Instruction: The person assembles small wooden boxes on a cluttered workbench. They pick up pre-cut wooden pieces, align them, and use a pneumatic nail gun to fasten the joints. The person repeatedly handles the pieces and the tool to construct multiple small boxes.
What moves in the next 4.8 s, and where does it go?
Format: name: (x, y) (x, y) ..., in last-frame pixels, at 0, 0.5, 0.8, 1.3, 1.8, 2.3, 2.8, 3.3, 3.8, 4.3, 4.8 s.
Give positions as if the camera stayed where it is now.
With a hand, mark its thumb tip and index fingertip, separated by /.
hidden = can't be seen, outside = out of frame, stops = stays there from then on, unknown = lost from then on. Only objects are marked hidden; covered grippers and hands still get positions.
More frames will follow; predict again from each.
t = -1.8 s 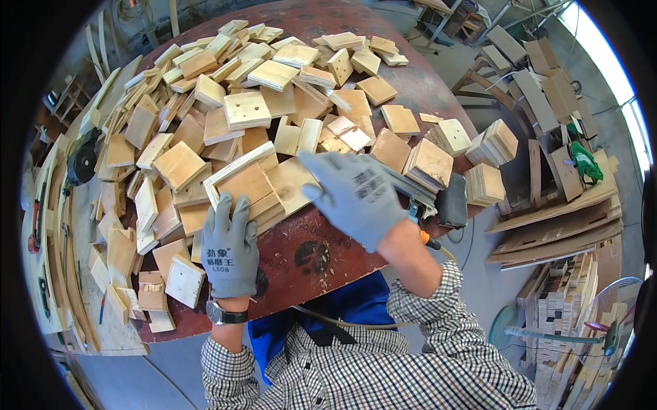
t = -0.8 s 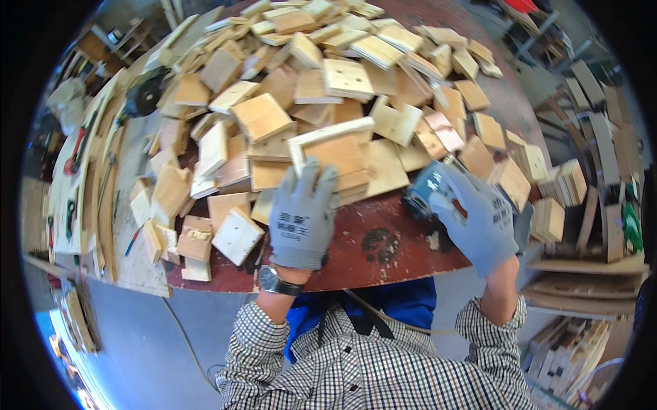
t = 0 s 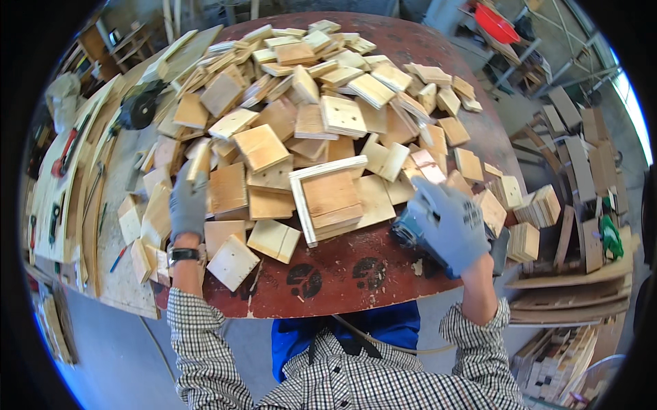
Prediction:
orange-tan block with pale edge: (199, 162) (209, 245) (183, 265) (225, 262) (249, 239) (237, 242) stops
pale square wooden block: hidden hidden hidden hidden hidden hidden hidden hidden (143, 233) (125, 230) (146, 215)
left hand: (200, 173)/(191, 163) (190, 246)/(186, 238) (161, 271)/(160, 263) (222, 278)/(204, 261) (254, 250)/(232, 231) (154, 259)/(139, 250) (170, 253)/(148, 239) (177, 245)/(146, 217) (166, 240)/(132, 221) (136, 231)/(114, 224) (144, 249)/(145, 211)
right hand: (414, 206)/(419, 183) (405, 119)/(422, 98) (410, 107)/(418, 91) (429, 116)/(432, 115) (430, 117)/(433, 115) (429, 118)/(432, 116) (430, 120)/(433, 119) stops

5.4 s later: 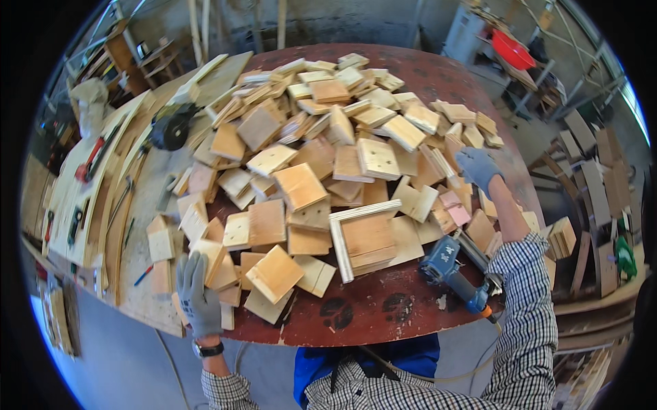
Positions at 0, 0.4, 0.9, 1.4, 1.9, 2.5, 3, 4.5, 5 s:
orange-brown square block: hidden hidden hidden hidden hidden (371, 143) (377, 125) (292, 217) (298, 237)
left hand: (200, 287)/(202, 259) (200, 294)/(198, 262) (214, 292)/(200, 266) (232, 289)/(206, 269) (234, 287)/(207, 268) (235, 285)/(207, 266) (230, 285)/(206, 266) (286, 255)/(276, 233) (292, 267)/(275, 249)
right hand: (456, 154)/(456, 160) (475, 148)/(472, 153) (443, 142)/(446, 146) (331, 140)/(321, 116) (384, 109)/(381, 105) (378, 143)/(365, 134) (392, 123)/(379, 111) (386, 262)/(392, 246) (368, 259)/(393, 221)

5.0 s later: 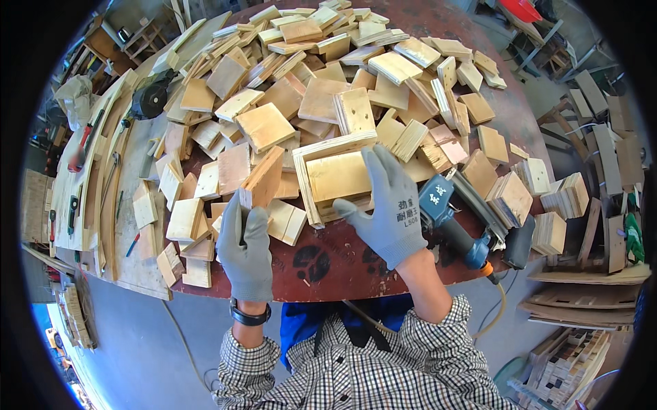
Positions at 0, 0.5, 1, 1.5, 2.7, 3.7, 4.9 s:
L-shaped wooden corner jig: (339, 169) (339, 169) (339, 169) (348, 167) (342, 199) stops
orange-brown square block: (264, 179) (296, 174) (332, 174) (334, 172) (328, 203) stops
yellowish rectangular block: (339, 175) (334, 177) (456, 74) hidden hidden hidden hidden
left hand: (255, 212)/(240, 194) (276, 215)/(270, 180) (327, 210)/(330, 182) (339, 209)/(330, 178) (336, 238)/(322, 193) (328, 242)/(321, 210) (324, 247)/(319, 215)
right hand: (342, 200)/(367, 153) (345, 203)/(357, 154) (449, 83)/(474, 84) (427, 159)/(448, 138) (399, 160)/(395, 131) (442, 115)/(444, 106) (343, 119)/(329, 85)

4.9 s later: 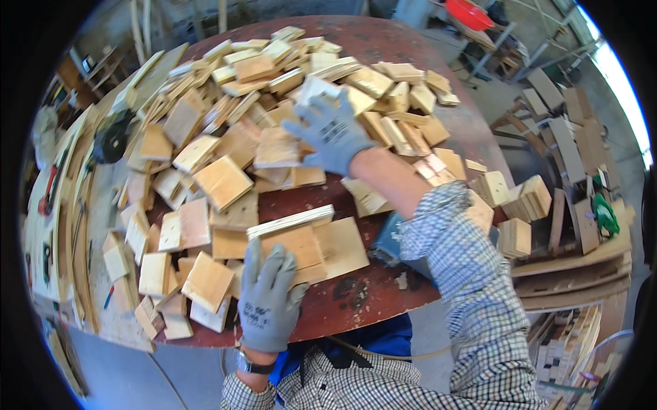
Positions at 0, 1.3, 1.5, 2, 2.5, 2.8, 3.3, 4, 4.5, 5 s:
left hand: (299, 288)/(290, 259) (294, 289)/(276, 263) (301, 286)/(285, 258) (307, 291)/(281, 263) (306, 294)/(291, 265) (306, 293)/(293, 268) (307, 295)/(293, 270) (314, 292)/(301, 269) (319, 295)/(305, 269) (317, 298)/(303, 269)
right hand: (305, 156)/(290, 122) (376, 119)/(385, 106) (431, 88)/(432, 86) (432, 121)/(444, 108) (391, 94)/(372, 67) (420, 94)/(401, 79) (407, 100)/(403, 82) (386, 83)/(356, 78) (413, 100)/(398, 91) (275, 157)/(261, 138)

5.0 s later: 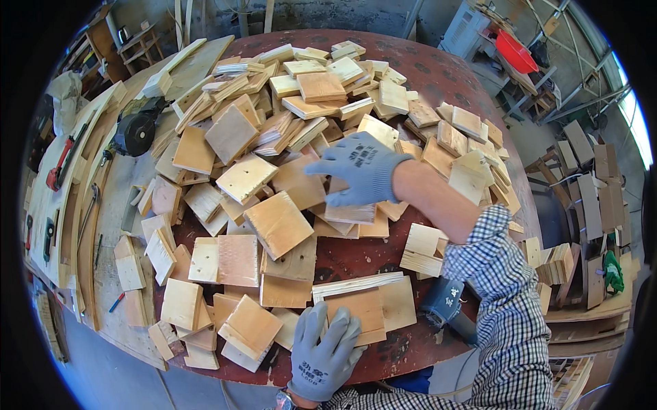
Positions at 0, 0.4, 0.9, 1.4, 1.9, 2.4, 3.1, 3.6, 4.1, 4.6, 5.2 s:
left hand: (360, 351)/(352, 325) (366, 352)/(365, 325) (363, 349)/(355, 323) (367, 346)/(352, 325) (361, 349)/(356, 323) (365, 347)/(360, 319) (362, 348)/(358, 319) (364, 347)/(361, 319) (361, 342)/(356, 317) (363, 343)/(356, 317) (368, 342)/(362, 314)
right hand: (331, 200)/(315, 173) (418, 182)/(425, 187) (363, 173)/(346, 129) (400, 141)/(413, 107) (291, 190)/(313, 152) (303, 179)/(323, 164) (347, 147)/(355, 115) (349, 185)/(354, 142) (349, 176)/(354, 133) (368, 236)/(346, 218) (275, 197)/(266, 169)

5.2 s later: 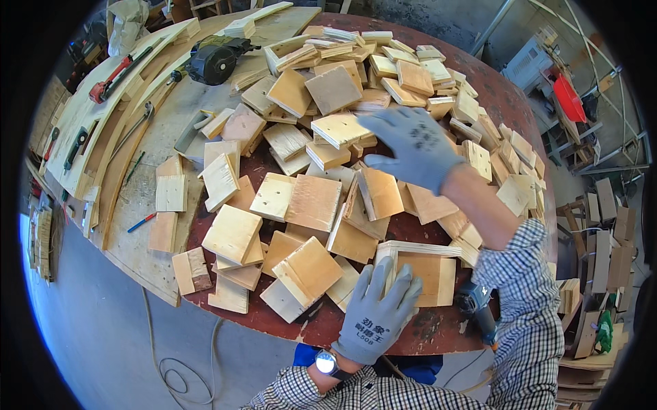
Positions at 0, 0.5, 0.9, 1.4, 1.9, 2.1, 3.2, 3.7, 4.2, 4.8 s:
block with dark bark patch: hidden hidden hidden hidden (380, 22) (403, 22) (436, 146) (458, 166) (358, 139) (341, 147)
pale plywood block with holes: (342, 129) (364, 159) (375, 168) stops
left hand: (410, 313)/(416, 282) (414, 312)/(421, 283) (415, 314)/(421, 284) (418, 315)/(425, 288) (418, 319)/(426, 294) (411, 316)/(417, 293) (407, 310)/(415, 285) (408, 307)/(417, 280) (417, 309)/(427, 284) (421, 311)/(432, 284)
right hand: (370, 153)/(369, 127) (395, 172)/(371, 158) (347, 115)/(340, 70) (332, 61)/(340, 46) (387, 25)/(391, 15) (414, 23)/(415, 18) (466, 166)/(465, 143) (483, 192)/(478, 158) (364, 121)/(357, 114) (293, 74)/(292, 67)

